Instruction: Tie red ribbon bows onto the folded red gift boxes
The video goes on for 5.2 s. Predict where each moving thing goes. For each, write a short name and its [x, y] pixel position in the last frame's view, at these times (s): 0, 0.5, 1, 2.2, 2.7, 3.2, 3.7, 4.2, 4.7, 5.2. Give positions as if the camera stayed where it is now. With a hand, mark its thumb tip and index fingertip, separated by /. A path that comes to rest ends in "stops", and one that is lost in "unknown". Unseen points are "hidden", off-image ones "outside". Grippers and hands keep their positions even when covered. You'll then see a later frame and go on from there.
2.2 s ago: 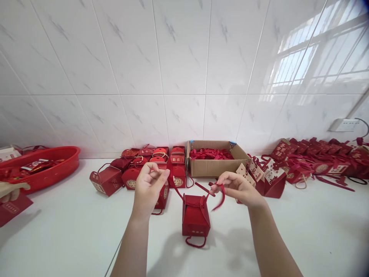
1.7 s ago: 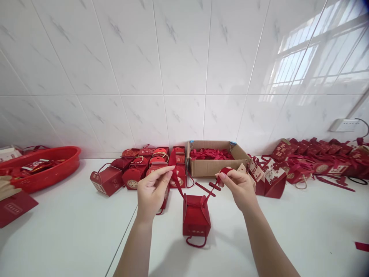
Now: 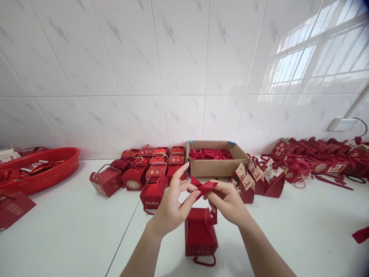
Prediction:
red gift box with cord handle: [201, 233] [200, 233] [201, 233] [201, 232] [201, 233] [200, 238] [208, 251] [207, 262] [201, 255] [198, 259]
red satin ribbon: [202, 192] [197, 198] [195, 197] [202, 222] [201, 223] [202, 228] [204, 229] [203, 238] [200, 238] [199, 245]
left hand: [196, 192]/[189, 163] [195, 188]/[192, 171] [192, 184]/[194, 177] [179, 222]/[180, 219] [193, 224]/[185, 221] [179, 218]/[173, 232] [191, 225]/[198, 232] [198, 247]/[212, 247] [184, 234]/[189, 239] [188, 250]/[182, 252]
right hand: [203, 191]/[199, 196] [206, 193]/[194, 191] [208, 190]/[194, 191] [222, 218]/[218, 209] [209, 221]/[208, 214] [219, 225]/[226, 229] [216, 225]/[215, 237] [212, 248]/[216, 252] [221, 247]/[224, 251] [218, 248]/[222, 250]

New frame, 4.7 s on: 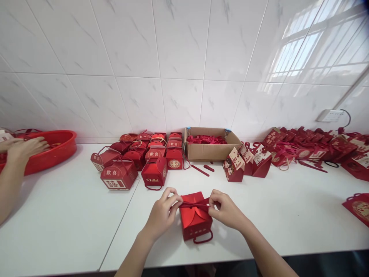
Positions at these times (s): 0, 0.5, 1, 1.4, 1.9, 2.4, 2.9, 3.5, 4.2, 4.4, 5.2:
red gift box with cord handle: [195, 216] [192, 219] [192, 221] [190, 223] [189, 224] [190, 224] [192, 222] [189, 221] [189, 221] [194, 229] hidden
red satin ribbon: [194, 205] [193, 209] [190, 211] [185, 212] [185, 211] [185, 211] [192, 212] [191, 209] [190, 211] [195, 219] hidden
left hand: [180, 202]/[184, 206] [184, 212]/[179, 213] [187, 202]/[186, 210] [185, 199]/[184, 205] [184, 201]/[184, 207] [184, 199]/[183, 204] [182, 202]/[179, 211] [191, 206]/[185, 199] [184, 205]/[177, 200] [185, 212]/[185, 205] [187, 222]/[190, 211]
right hand: [211, 211]/[213, 213] [209, 211]/[212, 213] [199, 214]/[195, 209] [193, 214]/[193, 216] [194, 214]/[193, 215] [194, 216]/[192, 216] [204, 215]/[205, 218] [200, 221]/[209, 233] [201, 251]/[210, 197] [203, 260]/[207, 202] [269, 220]/[274, 213]

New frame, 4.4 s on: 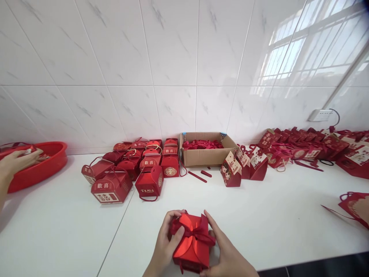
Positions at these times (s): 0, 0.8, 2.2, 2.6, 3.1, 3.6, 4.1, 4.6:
bunch of red ribbons: hidden hidden hidden [203, 146] [209, 164] [216, 189] [210, 188] [210, 188]
left hand: [182, 225]/[182, 217] [185, 235]/[188, 222] [184, 237]/[188, 225] [183, 237]/[187, 225] [183, 237]/[188, 226] [184, 237]/[188, 227] [184, 240]/[187, 230] [183, 241]/[187, 232]
right hand: outside/[206, 212] [271, 226]/[275, 219] [202, 141]/[207, 134] [207, 138]/[207, 139] unknown

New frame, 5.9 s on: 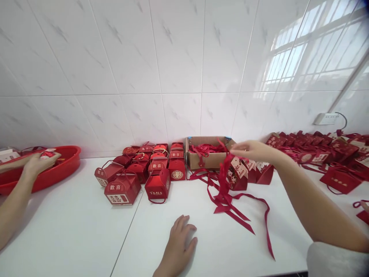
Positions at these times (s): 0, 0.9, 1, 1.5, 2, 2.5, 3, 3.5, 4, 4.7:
red gift box with cord handle: [157, 185] [157, 185] [157, 185] [158, 182] [171, 196] [190, 197] [193, 205] stops
bunch of red ribbons: [228, 205] [212, 183] [209, 178] [212, 169] stops
bunch of red ribbons: [224, 177] [217, 176] [216, 173] [216, 166] stops
red satin ribbon: hidden hidden hidden [213, 174] [232, 171] [233, 180] [231, 200] [226, 200] [226, 199] [222, 198]
left hand: [192, 239]/[196, 234] [194, 235]/[196, 230] [193, 234]/[195, 225] [162, 182]/[146, 179] [169, 190]/[166, 184] [186, 189]/[188, 181] [192, 195]/[189, 193] [191, 197]/[194, 194] [189, 199]/[194, 196] [194, 190]/[197, 192]
right hand: [232, 153]/[232, 153] [204, 201]/[206, 185] [201, 189]/[203, 179] [212, 170]/[210, 174] [231, 159]/[230, 159] [254, 162]/[255, 156] [212, 185]/[223, 191] [210, 186]/[218, 194] [211, 187]/[221, 192] [210, 191]/[221, 188]

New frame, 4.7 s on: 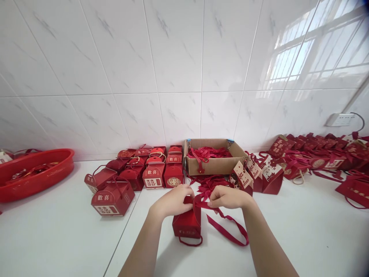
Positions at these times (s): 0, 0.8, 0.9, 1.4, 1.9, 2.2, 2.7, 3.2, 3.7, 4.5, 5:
red satin ribbon: [224, 215] [205, 207] [207, 209] [221, 207] [197, 216] [196, 217] [190, 206] [194, 207] stops
left hand: [191, 205]/[194, 206] [190, 185]/[192, 189] [188, 192]/[188, 192] [178, 206]/[182, 198] [176, 202]/[180, 201] [180, 202]/[183, 202] [173, 184]/[173, 190] [170, 187]/[173, 181] [174, 207]/[176, 207] [171, 198]/[157, 206] [154, 179]/[155, 185]
right hand: [209, 206]/[222, 203] [200, 188]/[203, 199] [207, 186]/[209, 196] [287, 185]/[274, 196] [186, 198]/[190, 209] [185, 199]/[190, 211] [190, 196]/[190, 200] [206, 221]/[209, 211] [212, 208]/[218, 209] [225, 204]/[235, 204] [234, 180]/[239, 192]

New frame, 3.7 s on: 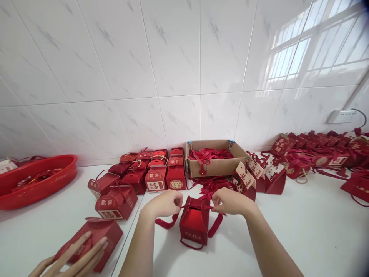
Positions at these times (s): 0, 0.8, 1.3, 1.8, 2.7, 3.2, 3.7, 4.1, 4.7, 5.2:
red gift box with cord handle: [195, 221] [195, 220] [195, 221] [195, 222] [197, 228] [199, 232] [199, 232] [200, 233] [200, 231] [202, 235]
red satin ribbon: [197, 207] [198, 206] [197, 207] [198, 206] [198, 209] [201, 213] [203, 193] [204, 193] [200, 197] [204, 199]
left hand: [177, 210]/[180, 210] [173, 201]/[160, 210] [157, 182]/[158, 189] [163, 170]/[174, 169] [172, 194]/[179, 179] [174, 195]/[181, 181] [198, 203]/[206, 193] [200, 204]/[199, 190] [193, 185]/[196, 178] [184, 181]/[184, 174]
right hand: [215, 210]/[221, 211] [228, 206]/[239, 206] [236, 181]/[241, 193] [234, 168]/[214, 166] [235, 186]/[220, 165] [228, 189]/[219, 168] [204, 196]/[202, 191] [207, 190]/[202, 182] [211, 195]/[198, 197] [217, 195]/[206, 196]

